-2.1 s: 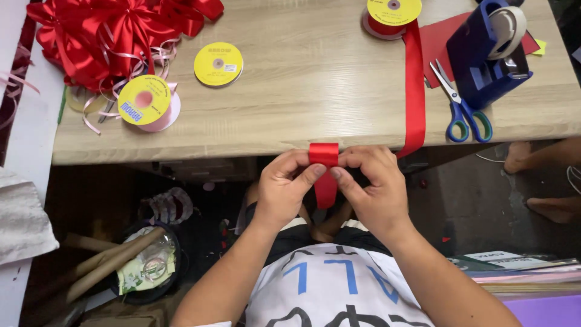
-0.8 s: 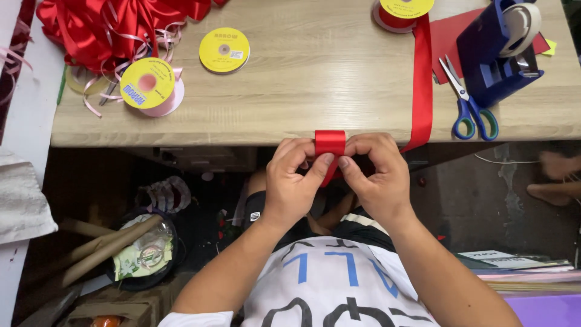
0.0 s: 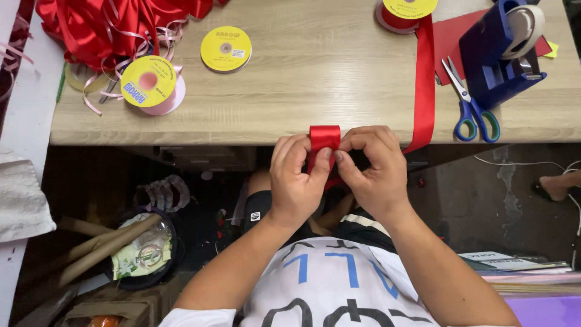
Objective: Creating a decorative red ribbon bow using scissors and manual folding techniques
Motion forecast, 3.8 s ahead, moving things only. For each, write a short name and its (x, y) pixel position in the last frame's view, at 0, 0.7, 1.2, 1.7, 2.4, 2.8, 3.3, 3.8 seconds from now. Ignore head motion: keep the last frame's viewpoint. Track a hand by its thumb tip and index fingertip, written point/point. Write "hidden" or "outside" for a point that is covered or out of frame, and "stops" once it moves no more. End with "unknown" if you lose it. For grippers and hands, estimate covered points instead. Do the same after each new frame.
red satin ribbon: (325, 143) (330, 144) (330, 145) (332, 149) (342, 145) stops
left hand: (329, 147)/(319, 152) (333, 151)/(325, 157) (335, 153)/(328, 157) (335, 156)/(328, 154) (340, 153)/(332, 149) (342, 150)/(331, 151) (340, 159)/(330, 157) (346, 160)/(335, 161)
right hand: (336, 149)/(342, 150) (338, 149)/(345, 150) (339, 146)/(343, 145) (334, 153)/(348, 156) (344, 150)/(357, 155) stops

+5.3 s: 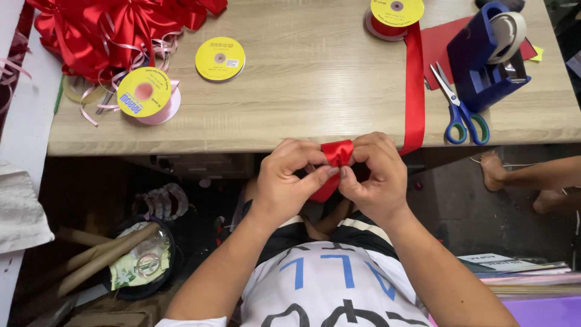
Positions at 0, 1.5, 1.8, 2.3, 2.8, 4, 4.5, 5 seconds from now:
red satin ribbon: (338, 159) (342, 160) (347, 160) (351, 145) (342, 132) (335, 136) (331, 153) (309, 154)
left hand: (334, 166)/(329, 162) (341, 173)/(336, 163) (345, 173)/(341, 163) (350, 151)/(346, 147) (345, 143)/(336, 147) (336, 142)/(330, 146) (326, 142)/(329, 141) (303, 141)/(306, 140)
right hand: (339, 162)/(350, 165) (343, 171)/(348, 168) (352, 170)/(356, 167) (360, 166)/(356, 154) (351, 174)/(347, 144) (353, 158)/(357, 130) (333, 176)/(338, 164) (356, 222)/(352, 216)

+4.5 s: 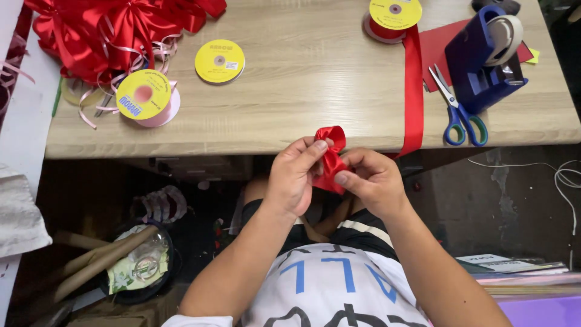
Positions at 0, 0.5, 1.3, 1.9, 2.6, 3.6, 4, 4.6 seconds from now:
red satin ribbon: (330, 154) (309, 155) (332, 171) (328, 167) (328, 169) (332, 171) (336, 170) (343, 174)
left hand: (325, 143)/(328, 142) (302, 142)/(305, 141) (327, 162)/(326, 165) (319, 160)/(319, 164) (323, 160)/(324, 165) (329, 163)/(329, 167) (334, 165)/(333, 169) (341, 170)/(339, 170)
right hand: (332, 177)/(338, 165) (357, 223)/(352, 217) (340, 164)/(347, 171) (332, 165)/(345, 161) (337, 166)/(346, 159) (334, 173)/(339, 170) (337, 170)/(341, 166) (343, 173)/(348, 169)

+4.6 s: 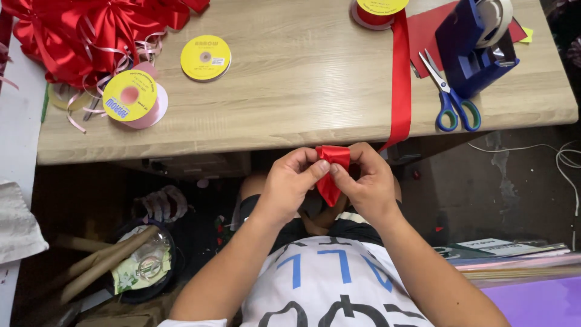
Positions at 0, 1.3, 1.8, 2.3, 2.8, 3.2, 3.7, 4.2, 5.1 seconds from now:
right hand: (331, 166)/(336, 162) (328, 170)/(337, 167) (333, 176)/(340, 174) (335, 172)/(339, 171) (334, 173)/(342, 173) (336, 174)/(338, 174) (337, 170)/(343, 167) (334, 166)/(341, 168) (336, 181)/(328, 163)

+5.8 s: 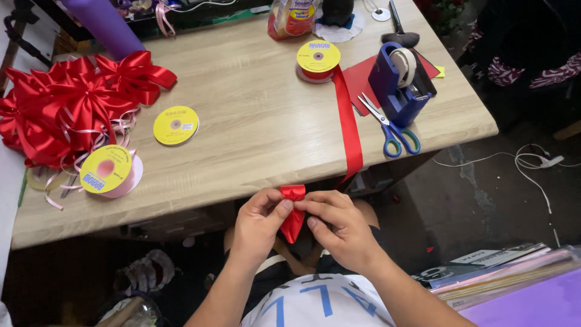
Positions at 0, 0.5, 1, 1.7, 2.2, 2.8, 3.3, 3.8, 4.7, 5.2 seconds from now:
red satin ribbon: (293, 205) (298, 206) (292, 203) (279, 197) (273, 187) (271, 173) (269, 174) (264, 174) (275, 175) (279, 184)
left hand: (291, 202)/(290, 201) (297, 203)/(298, 200) (290, 195)/(293, 190) (270, 197)/(274, 196) (262, 195)/(266, 196) (263, 174)/(265, 178) (264, 175)/(264, 180) (261, 179)/(257, 180) (271, 180)/(269, 182) (277, 186)/(274, 185)
right hand: (311, 220)/(297, 205) (315, 224)/(301, 205) (313, 223)/(301, 200) (294, 179)/(285, 184) (318, 158)/(320, 159) (271, 161)/(279, 162) (272, 181)/(277, 174) (267, 180)/(270, 179) (281, 183)/(281, 179) (281, 188)/(288, 184)

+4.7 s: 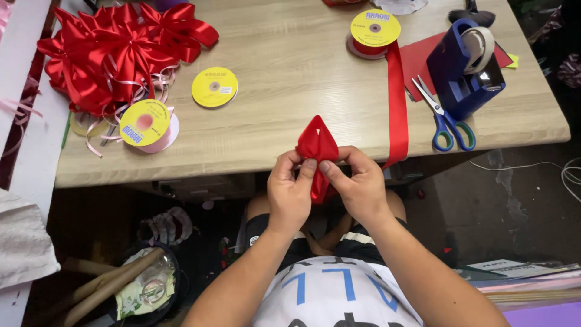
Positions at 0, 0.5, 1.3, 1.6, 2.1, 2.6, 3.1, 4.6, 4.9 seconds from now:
left hand: (313, 160)/(310, 162) (319, 168)/(316, 166) (317, 166)/(319, 168) (317, 168)/(317, 168) (317, 167)/(321, 169) (317, 167)/(317, 169) (315, 162)/(318, 165) (300, 161)/(300, 164) (311, 165)/(307, 167)
right hand: (324, 166)/(325, 161) (323, 170)/(331, 167) (322, 170)/(327, 168) (323, 171)/(330, 165) (323, 177)/(326, 170) (323, 171)/(328, 167) (319, 166)/(329, 165) (325, 183)/(316, 162) (331, 188)/(320, 171)

